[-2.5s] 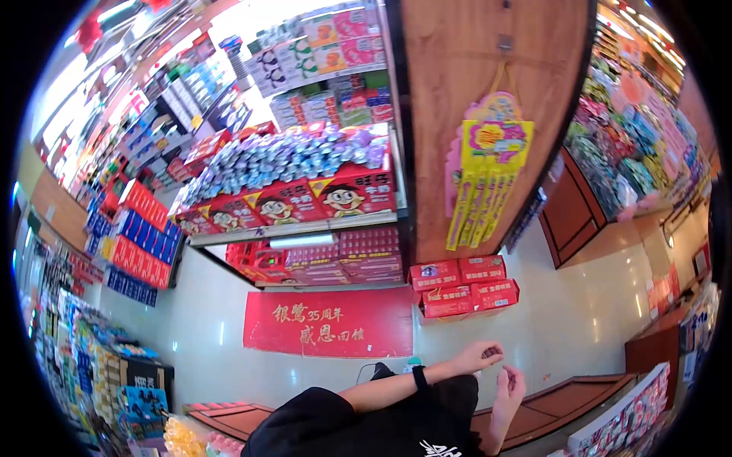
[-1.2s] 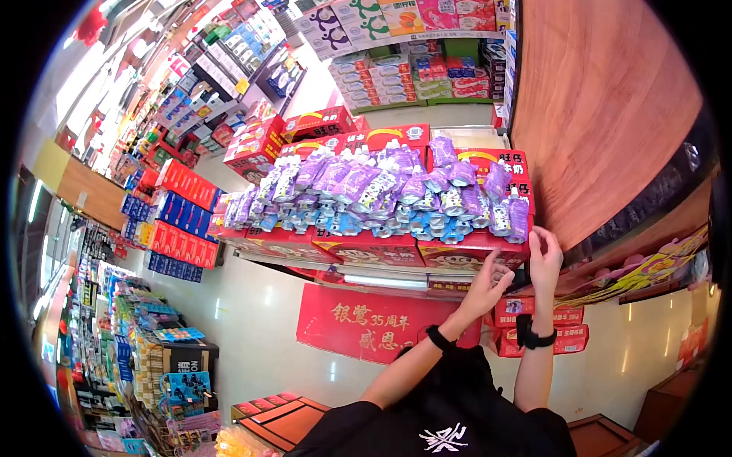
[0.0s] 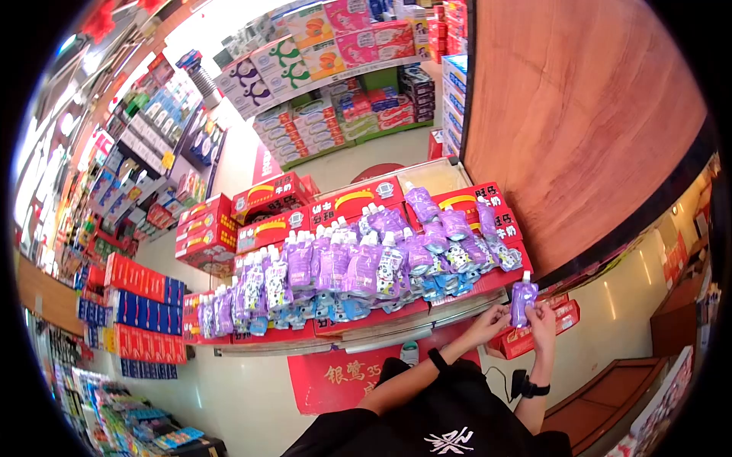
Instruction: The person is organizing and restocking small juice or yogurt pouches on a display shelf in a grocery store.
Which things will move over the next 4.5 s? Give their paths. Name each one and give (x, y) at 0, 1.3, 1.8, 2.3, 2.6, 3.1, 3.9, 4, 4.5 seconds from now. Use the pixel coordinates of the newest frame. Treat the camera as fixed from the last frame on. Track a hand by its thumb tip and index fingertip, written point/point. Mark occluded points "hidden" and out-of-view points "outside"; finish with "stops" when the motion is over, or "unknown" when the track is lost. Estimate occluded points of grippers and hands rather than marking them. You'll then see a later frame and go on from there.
purple spouted juice pouch: (524, 300) (559, 446) outside outside (622, 442) hidden hidden hidden hidden
left hand: (509, 315)/(510, 307) (549, 449)/(550, 447) outside (602, 456)/(605, 454) (626, 439)/(626, 439) unknown
right hand: (528, 306)/(528, 305) outside/(557, 455) outside outside (624, 444)/(624, 445) unknown

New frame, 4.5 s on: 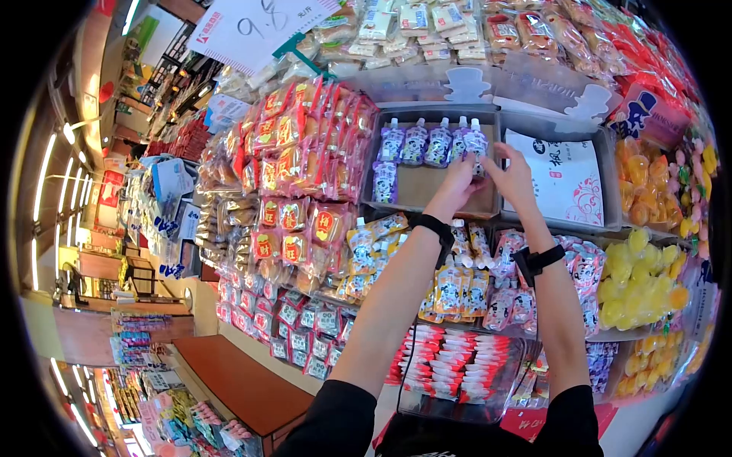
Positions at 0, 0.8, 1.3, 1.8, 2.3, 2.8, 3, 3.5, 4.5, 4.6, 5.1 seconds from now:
purple spouted juice pouch: (475, 146) (480, 140) (482, 138) (482, 136) (482, 147) (490, 168) stops
left hand: (473, 146)/(482, 154) (475, 161)/(468, 152) (455, 159)/(462, 142) (456, 159)/(459, 139) (459, 177)/(459, 157) (416, 408)/(416, 403) outside outside outside outside unknown
right hand: (484, 161)/(495, 139) (481, 155)/(483, 137) (479, 158)/(474, 144) (478, 161)/(474, 140) (483, 177)/(478, 158) (490, 438)/(487, 435) outside outside outside unknown

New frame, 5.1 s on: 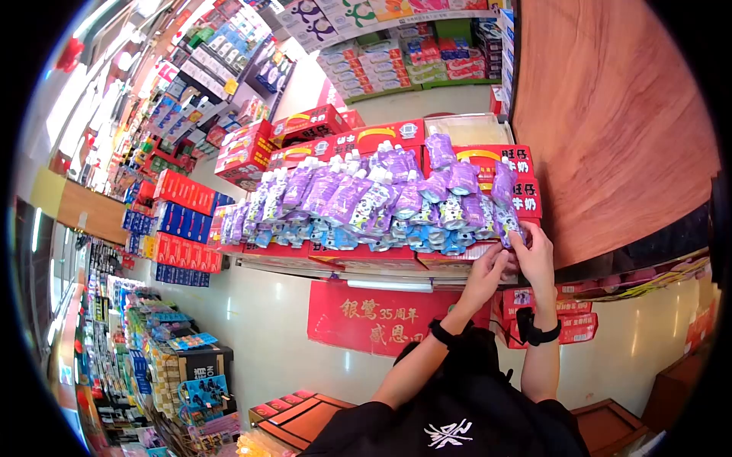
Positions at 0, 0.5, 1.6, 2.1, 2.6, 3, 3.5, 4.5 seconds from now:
purple spouted juice pouch: (509, 226) (513, 246) (492, 430) outside outside outside hidden hidden
left hand: (506, 252)/(509, 241) (505, 267)/(510, 272) (486, 421)/(488, 421) outside outside outside unknown
right hand: (514, 232)/(523, 222) (518, 266)/(526, 257) (480, 435)/(486, 432) outside outside outside unknown

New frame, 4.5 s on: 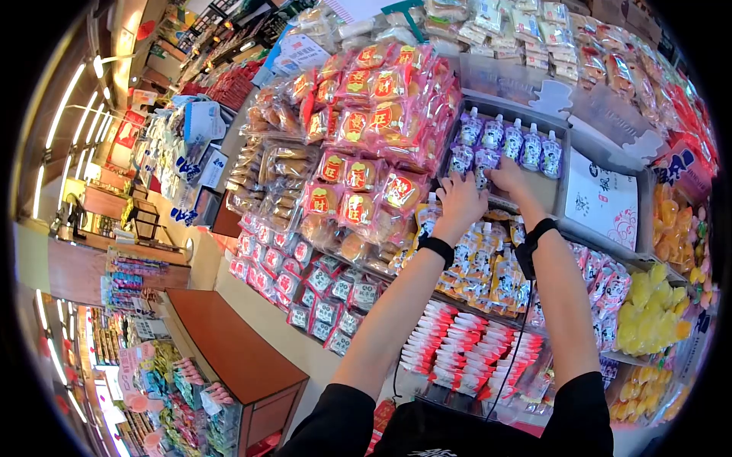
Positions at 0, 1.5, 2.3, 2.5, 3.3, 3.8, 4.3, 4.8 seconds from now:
left hand: (483, 192)/(469, 175) (420, 452)/(413, 442) outside outside outside outside outside outside
right hand: (484, 169)/(495, 157) (419, 447)/(416, 443) outside outside outside outside outside unknown

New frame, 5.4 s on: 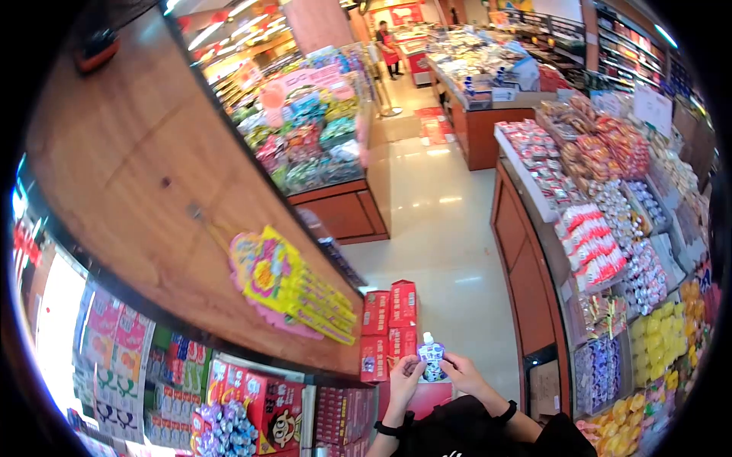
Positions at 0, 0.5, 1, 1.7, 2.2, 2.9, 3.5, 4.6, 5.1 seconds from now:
purple spouted juice pouch: (431, 356) (530, 301) (548, 234) (596, 174) (653, 140) (645, 183) (645, 181) hidden hidden
left hand: (423, 361)/(420, 355) (518, 315)/(516, 308) (536, 251)/(538, 247) (586, 183)/(591, 179) (646, 146)/(649, 143) (643, 188)/(639, 186) (643, 186)/(641, 181) (576, 232)/(578, 234) (571, 275)/(570, 278)
right hand: (441, 360)/(435, 355) (532, 310)/(528, 308) (543, 248)/(545, 249) (589, 188)/(594, 192) (649, 147)/(650, 151) (641, 193)/(642, 196) (640, 190)/(645, 198) (584, 230)/(585, 236) (574, 275)/(572, 280)

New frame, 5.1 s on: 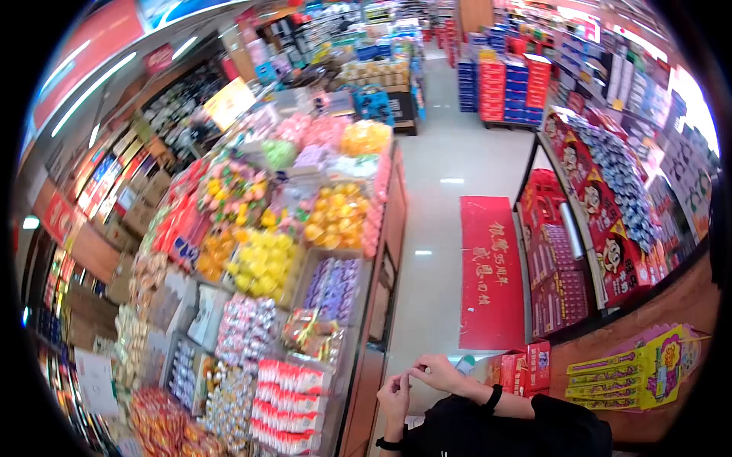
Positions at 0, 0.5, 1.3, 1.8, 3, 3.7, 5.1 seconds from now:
purple spouted juice pouch: hidden hidden hidden hidden (639, 164) (636, 171) (531, 197)
left hand: (407, 372)/(407, 371) (491, 291)/(489, 288) (512, 202)/(512, 202) (534, 196)/(536, 197) (629, 165)/(626, 162) (629, 169)/(626, 169) (529, 206)/(526, 206)
right hand: (412, 368)/(414, 365) (502, 293)/(502, 292) (524, 206)/(525, 206) (548, 197)/(549, 198) (644, 167)/(648, 172) (646, 177)/(646, 177) (537, 203)/(536, 203)

